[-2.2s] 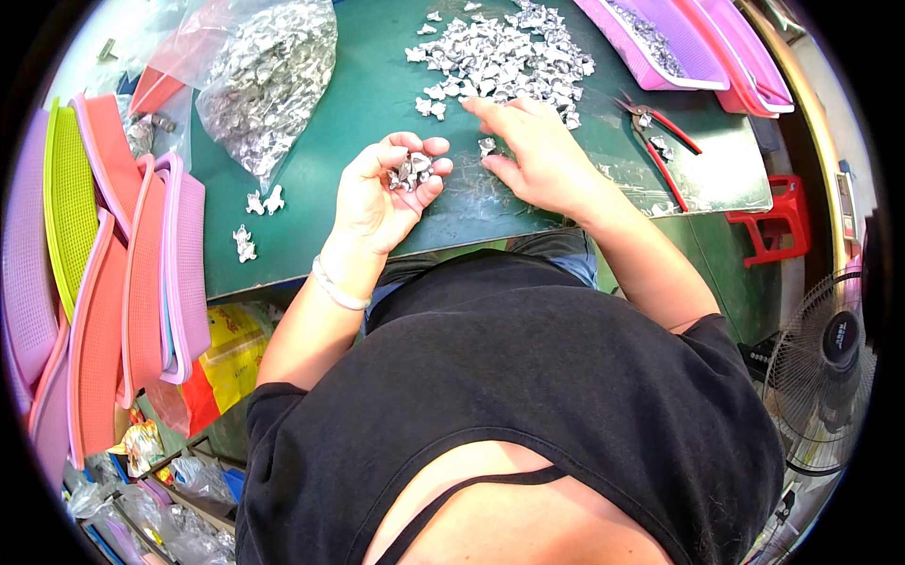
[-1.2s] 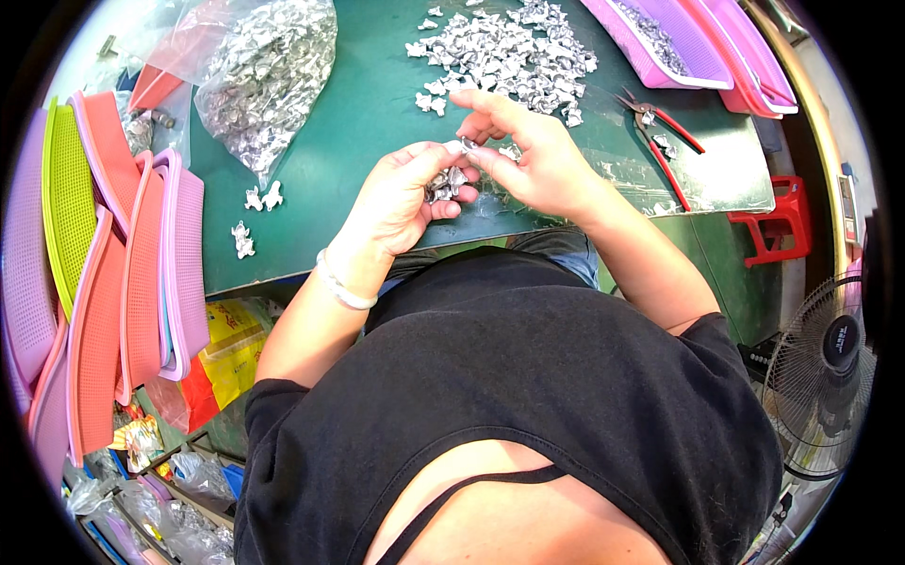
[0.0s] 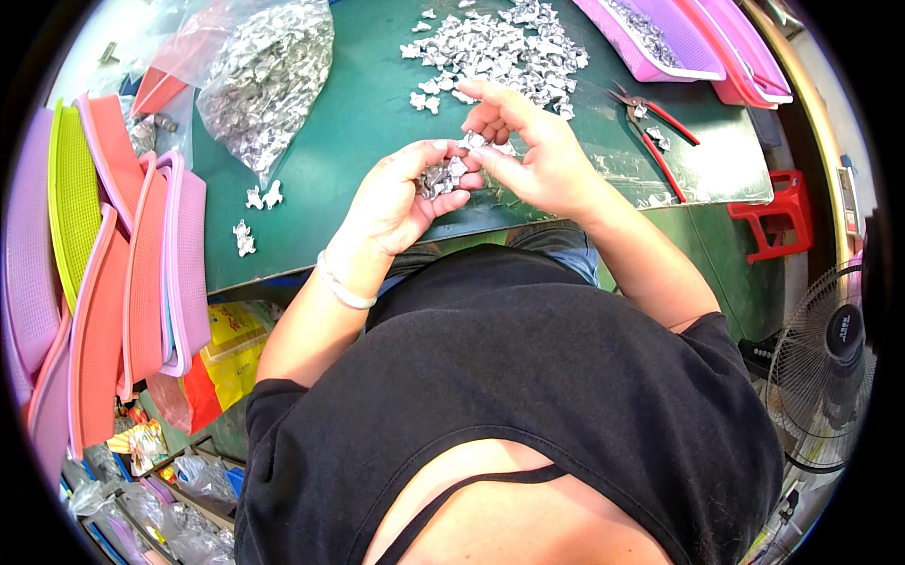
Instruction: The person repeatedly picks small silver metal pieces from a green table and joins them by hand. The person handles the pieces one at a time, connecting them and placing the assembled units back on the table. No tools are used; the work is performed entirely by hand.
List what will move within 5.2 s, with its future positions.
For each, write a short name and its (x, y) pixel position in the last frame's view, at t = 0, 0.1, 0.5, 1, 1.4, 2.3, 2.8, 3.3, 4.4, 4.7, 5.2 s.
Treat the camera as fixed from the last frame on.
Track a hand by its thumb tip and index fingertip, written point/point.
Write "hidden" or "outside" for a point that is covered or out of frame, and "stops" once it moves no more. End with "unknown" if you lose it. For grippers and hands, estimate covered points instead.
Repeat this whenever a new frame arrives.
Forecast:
handful of small silver metal pieces: (441, 178) (439, 178) (438, 181) (424, 181) (448, 185) (448, 173) (450, 168) (440, 158) (466, 163) stops
small silver metal piece: hidden hidden hidden (504, 147) (478, 145) (476, 139) (477, 136) (455, 135) hidden hidden hidden
left hand: (437, 143)/(461, 149) (433, 143)/(463, 149) (430, 142)/(466, 149) (422, 140)/(442, 144) (458, 145)/(471, 155) (458, 136)/(467, 143) (462, 134)/(471, 136) (438, 123)/(455, 130) (479, 128)/(484, 139) stops
right hand: (481, 152)/(463, 90) (487, 147)/(472, 87) (485, 147)/(470, 86) (511, 150)/(487, 102) (488, 155)/(471, 90) (518, 136)/(500, 104) (517, 138)/(499, 106) (516, 137)/(497, 104) (509, 137)/(498, 75) (511, 133)/(507, 71) (514, 129)/(512, 68)

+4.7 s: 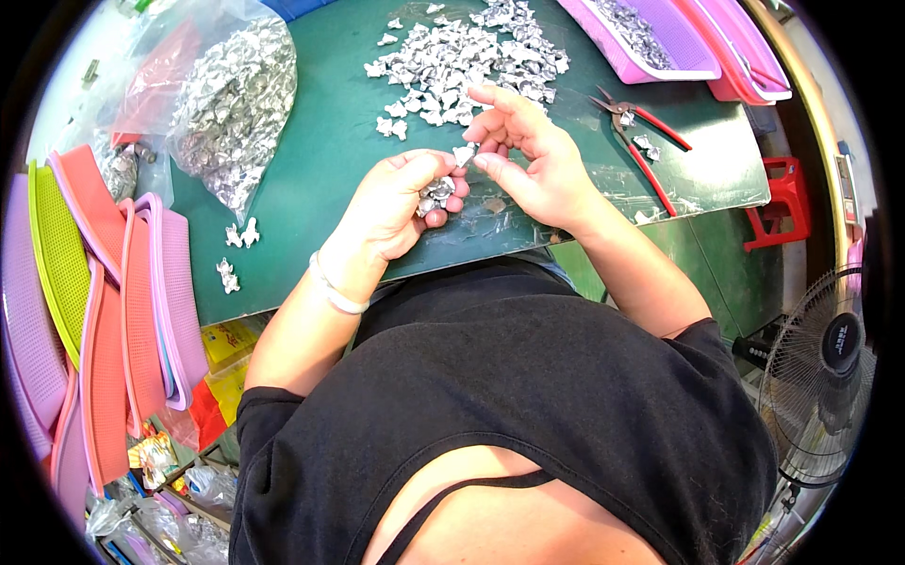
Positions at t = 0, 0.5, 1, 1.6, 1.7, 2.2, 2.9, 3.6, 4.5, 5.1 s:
handful of small silver metal pieces: (436, 195) (435, 191) (435, 190) (407, 174) (346, 122) (181, 13) hidden hidden hidden hidden
small silver metal piece: (464, 154) (462, 155) (463, 155) (434, 135) hidden hidden hidden hidden hidden hidden
small silver metal piece: hidden hidden hidden hidden hidden hidden hidden (444, 57) (324, 144) (266, 203)
left hand: (449, 156)/(457, 171) (445, 153)/(457, 168) (447, 154)/(451, 157) (415, 131)/(422, 140) (351, 74)/(359, 85) (179, 7)/(179, 9) (434, 72)/(431, 45) (452, 72)/(450, 60) (335, 142)/(340, 130) (441, 81)/(449, 90)
right hand: (483, 159)/(474, 93) (485, 156)/(480, 87) (484, 159)/(480, 88) (486, 156)/(483, 91) (492, 153)/(488, 95) (496, 149)/(486, 111) (533, 110)/(529, 69) (528, 54)/(507, 11) (483, 74)/(455, 32) (470, 73)/(453, 28)

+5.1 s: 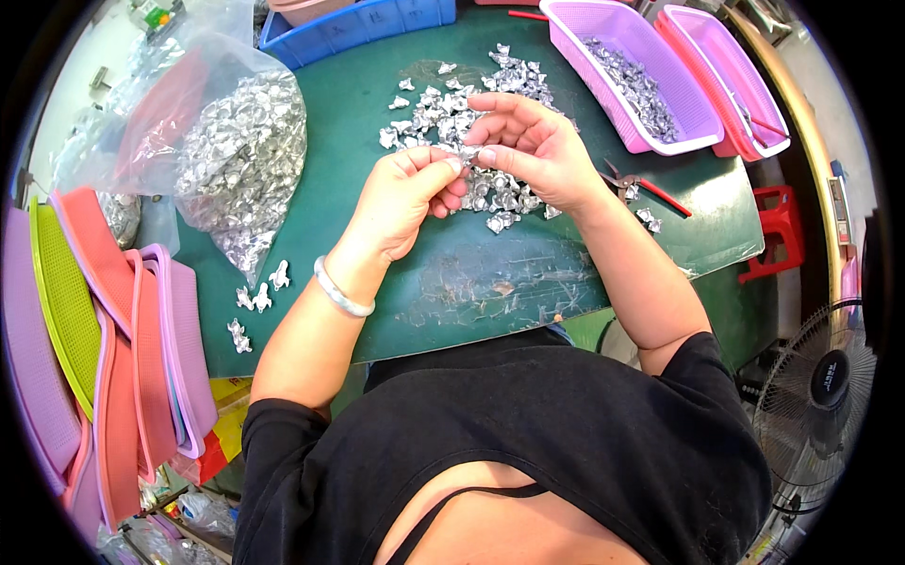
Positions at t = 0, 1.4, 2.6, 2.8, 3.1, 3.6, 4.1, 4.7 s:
small silver metal piece: (465, 155) (413, 173) (432, 196) (431, 196) (429, 196) (427, 196) (418, 200) (421, 203)
small silver metal piece: hidden hidden hidden (458, 164) (456, 165) (441, 170) hidden hidden
left hand: (456, 160)/(463, 169) (410, 151)/(422, 148) (444, 168)/(454, 172) (446, 169)/(454, 169) (453, 172)/(455, 164) (435, 175)/(448, 158) (427, 159)/(442, 165) (437, 161)/(447, 174)
right hand: (486, 155)/(470, 103) (485, 161)/(461, 127) (480, 155)/(465, 110) (478, 157)/(462, 113) (476, 160)/(462, 115) (483, 150)/(469, 110) (479, 164)/(457, 124) (477, 160)/(459, 115)

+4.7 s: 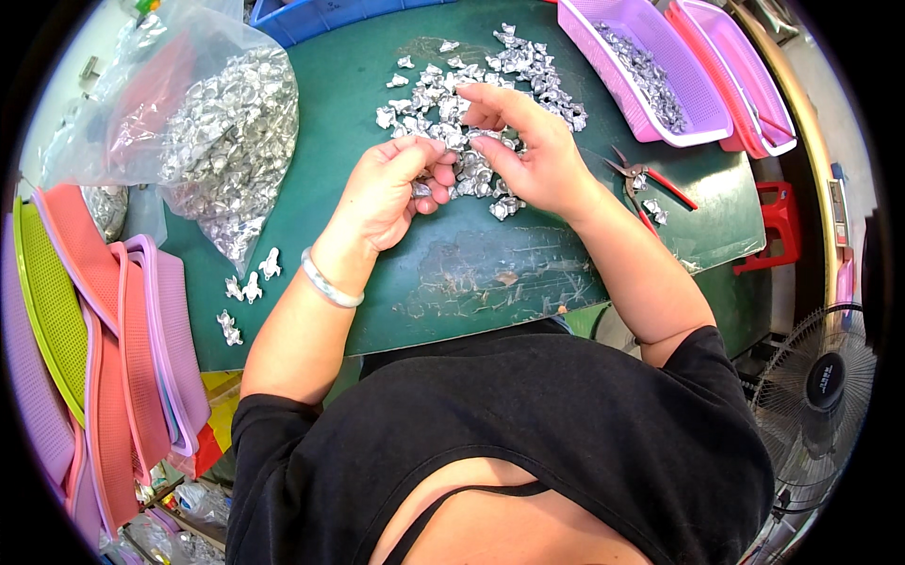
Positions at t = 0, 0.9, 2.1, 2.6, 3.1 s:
small silver metal piece: (420, 188) (403, 170) (421, 176) (424, 173) (407, 154)
small silver metal piece: hidden hidden (444, 144) (448, 140) (417, 139)
left hand: (437, 143)/(448, 158) (399, 131)/(417, 127) (431, 139)/(436, 150) (429, 135)/(436, 150) (401, 126)/(409, 130)
right hand: (480, 143)/(464, 94) (472, 139)/(449, 105) (470, 140)/(452, 103) stops

